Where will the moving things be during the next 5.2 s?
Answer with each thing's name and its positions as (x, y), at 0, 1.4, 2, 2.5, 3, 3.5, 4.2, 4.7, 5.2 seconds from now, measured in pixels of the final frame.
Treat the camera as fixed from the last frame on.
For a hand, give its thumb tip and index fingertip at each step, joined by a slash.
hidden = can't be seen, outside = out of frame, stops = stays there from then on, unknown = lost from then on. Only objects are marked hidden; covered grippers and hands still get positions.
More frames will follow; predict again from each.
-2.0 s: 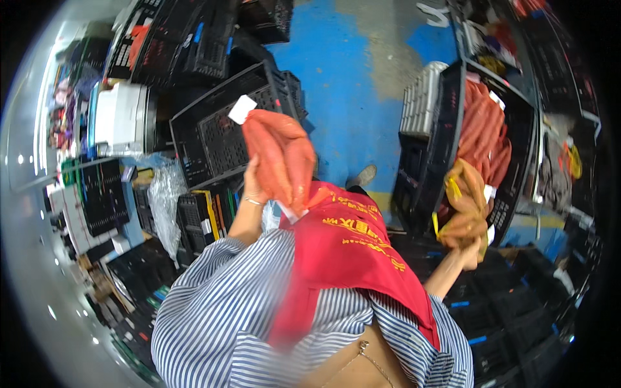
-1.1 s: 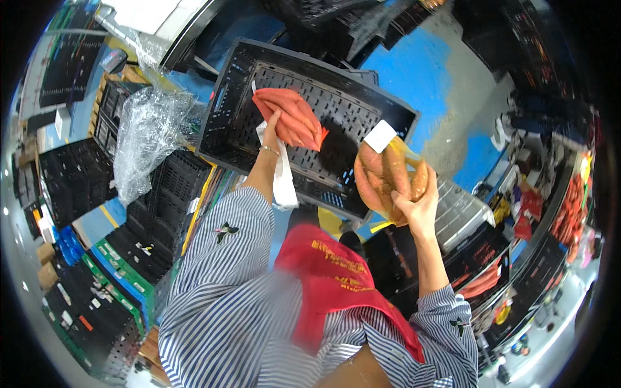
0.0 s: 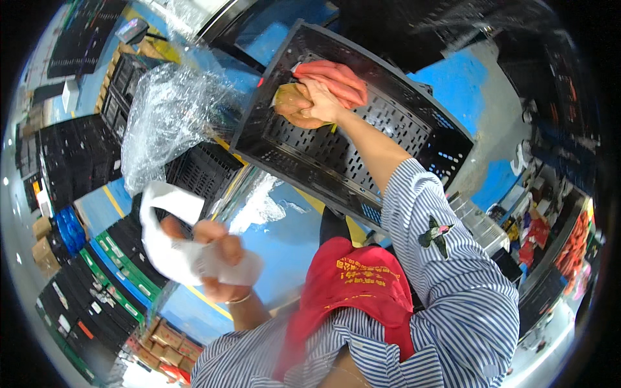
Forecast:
yellow mesh bag of sweet potatoes: hidden (450, 313) (474, 312) (394, 188) (289, 137) (292, 139) (297, 143) stops
red mesh bag of sweet potatoes: hidden (490, 299) (490, 299) (490, 299) (490, 299) (490, 299) (482, 289) (488, 318) (500, 326)
long white strip of labels: (180, 252) (475, 291) (461, 304) (311, 251) (202, 351) (449, 285) (497, 321) (496, 312) (499, 301)
left hand: (207, 282)/(166, 220) (458, 310)/(461, 295) (455, 323)/(469, 297) (301, 273)/(287, 250) (199, 342)/(161, 336) (459, 292)/(465, 249) (499, 324)/(499, 310) (498, 315)/(498, 304) (499, 308)/(499, 297)
right hand: (302, 112)/(301, 82) (448, 321)/(448, 309) (466, 330)/(474, 302) (403, 206)/(387, 147) (292, 145)/(293, 118) (419, 258)/(421, 252) (485, 286)/(485, 291) (485, 317)/(493, 317) (496, 329)/(507, 321)

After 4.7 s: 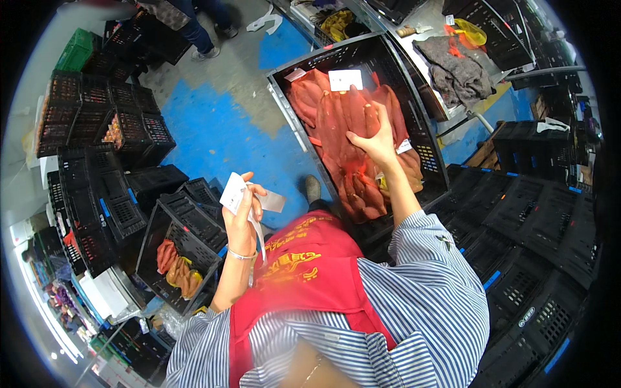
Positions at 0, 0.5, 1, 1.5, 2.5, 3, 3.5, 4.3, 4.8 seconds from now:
red mesh bag of sweet potatoes: (347, 131) (300, 146) (190, 217) (160, 260) (173, 236) (172, 235) (172, 235) hidden hidden
long white strip of labels: (239, 196) (226, 192) (191, 248) (179, 279) (192, 294) (168, 264) (224, 220) (308, 170) (309, 160)
left hand: (246, 188)/(250, 174) (234, 191)/(238, 178) (186, 242)/(190, 232) (176, 279)/(177, 270) (193, 296)/(195, 287) (175, 266)/(171, 255) (230, 213)/(232, 207) (308, 161)/(325, 146) (326, 174)/(330, 169)
right hand: (350, 134)/(370, 102) (304, 158)/(316, 110) (197, 226)/(185, 185) (162, 266)/(148, 241) (176, 236)/(162, 238) (172, 265)/(171, 255) (245, 228)/(236, 214) (390, 177)/(388, 168) (429, 187)/(431, 187)

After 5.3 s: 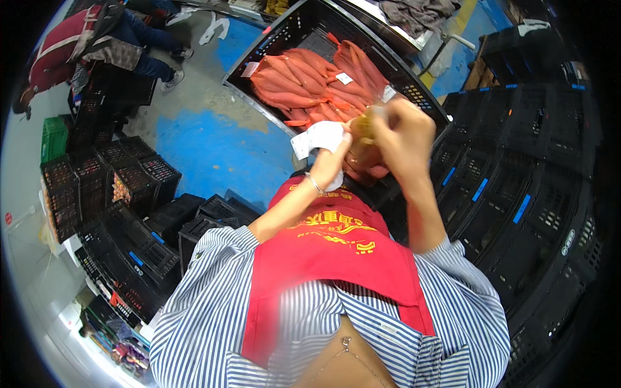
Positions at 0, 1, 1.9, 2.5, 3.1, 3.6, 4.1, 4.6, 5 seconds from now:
yellow mesh bag of sweet potatoes: (366, 144) (326, 116) (331, 109) (331, 107) (331, 109) (330, 106) (331, 106) stops
long white strip of labels: (322, 141) (257, 97) (279, 97) stops
left hand: (350, 136)/(352, 129) (279, 94)/(281, 91) (317, 92)/(313, 86) (318, 90)/(314, 87) (318, 91)/(314, 88) (313, 86)/(312, 88) (314, 87)/(311, 87) (315, 84)/(312, 87) (311, 86)/(304, 94)
right hand: (379, 110)/(388, 117) (313, 82)/(314, 84) (325, 91)/(321, 87) (321, 88)/(319, 86) stops

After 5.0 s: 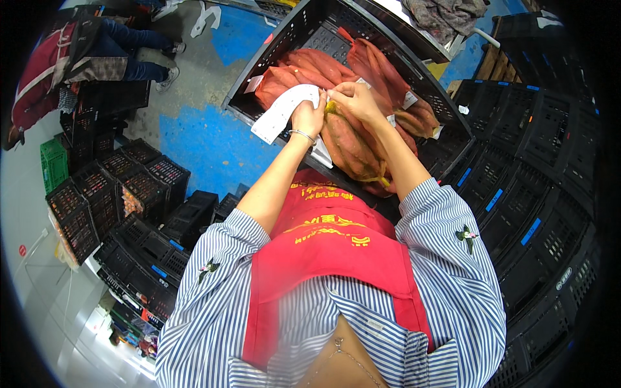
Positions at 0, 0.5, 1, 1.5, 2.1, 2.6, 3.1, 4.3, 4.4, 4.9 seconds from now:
long white strip of labels: (288, 107) (262, 100) (230, 132) (258, 131) (269, 129) (255, 142) (230, 141) (245, 126) (252, 137) (255, 146)
left hand: (324, 96)/(316, 102) (259, 94)/(254, 91) (220, 106)/(221, 102) (246, 107)/(250, 104) (266, 113)/(265, 99) (272, 134)/(265, 130) (243, 134)/(237, 131) (260, 129)/(252, 110) (268, 139)/(260, 119) (276, 144)/(272, 138)
right hand: (330, 95)/(331, 95) (323, 100)/(326, 99) (370, 82)/(372, 80) (359, 83)/(364, 83) (306, 93)/(307, 92) (287, 140)/(289, 138) (269, 77)/(267, 71) (295, 116)/(294, 113) (298, 114)/(296, 111) (286, 143)/(287, 143)

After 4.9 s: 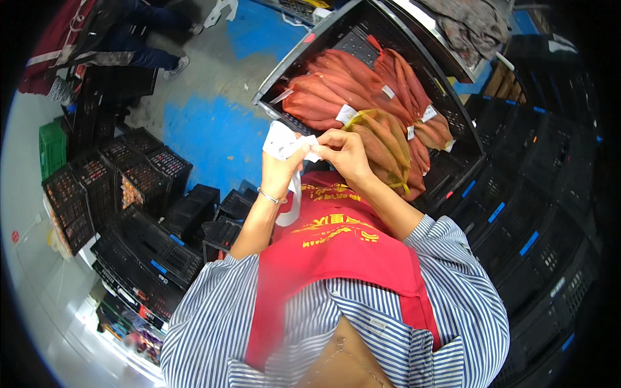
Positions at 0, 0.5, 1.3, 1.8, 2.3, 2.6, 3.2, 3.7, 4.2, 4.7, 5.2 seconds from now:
long white strip of labels: (284, 145) (287, 142) (307, 156) (301, 153) (292, 123) (322, 120) (327, 104) (320, 102) (319, 100) (321, 114) (338, 106)
small crumpled white label: (312, 150) (358, 217) (360, 203) stops
white printed sticker: hidden hidden hidden (320, 182) (344, 109) (336, 120) (360, 97) (355, 107) (352, 106) (363, 105) (363, 105)
left hand: (307, 145)/(303, 139) (285, 119)/(294, 108) (310, 148)/(314, 141) (309, 147)/(306, 141) (311, 128)/(315, 120) (339, 122)/(342, 117) (361, 112)/(358, 107) (343, 108)/(345, 110) (345, 108)/(345, 110) (322, 99)/(332, 99) (326, 78)/(337, 82)
right hand: (317, 145)/(317, 145) (364, 228)/(360, 222) (328, 159)/(326, 143) (329, 159)/(331, 155) (352, 98)/(354, 98) (344, 106)/(346, 104) (367, 90)/(369, 88) (360, 96)/(362, 92) (356, 97)/(359, 90) (396, 88)/(398, 80) (397, 88)/(397, 83)

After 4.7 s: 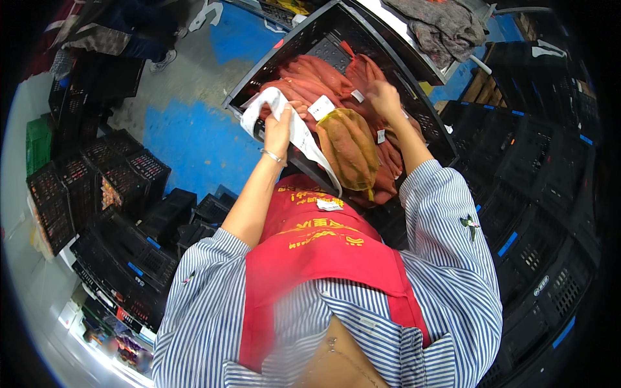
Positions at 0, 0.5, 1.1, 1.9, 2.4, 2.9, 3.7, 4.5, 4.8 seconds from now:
long white strip of labels: (289, 118) (303, 109) (312, 114) (323, 100) (316, 88) (296, 78) (217, 112) (272, 76) hidden
red mesh bag of sweet potatoes: (320, 74) (320, 74) (320, 74) (320, 74) (320, 74) (320, 74) (326, 77) (329, 103) hidden
left hand: (290, 104)/(300, 104) (291, 82)/(303, 86) (318, 101)/(313, 93) (330, 95)/(335, 89) (324, 89)/(333, 88) (306, 81)/(312, 77) (220, 105)/(220, 102) (315, 131)/(303, 73) (352, 201)/(351, 161)
right hand: (367, 93)/(369, 85) (367, 93)/(368, 88) (330, 117)/(327, 104) (378, 92)/(379, 88) (370, 92)/(371, 89) (363, 98)/(367, 91) (363, 98)/(362, 94) (343, 79)/(326, 57) (283, 105)/(221, 79)

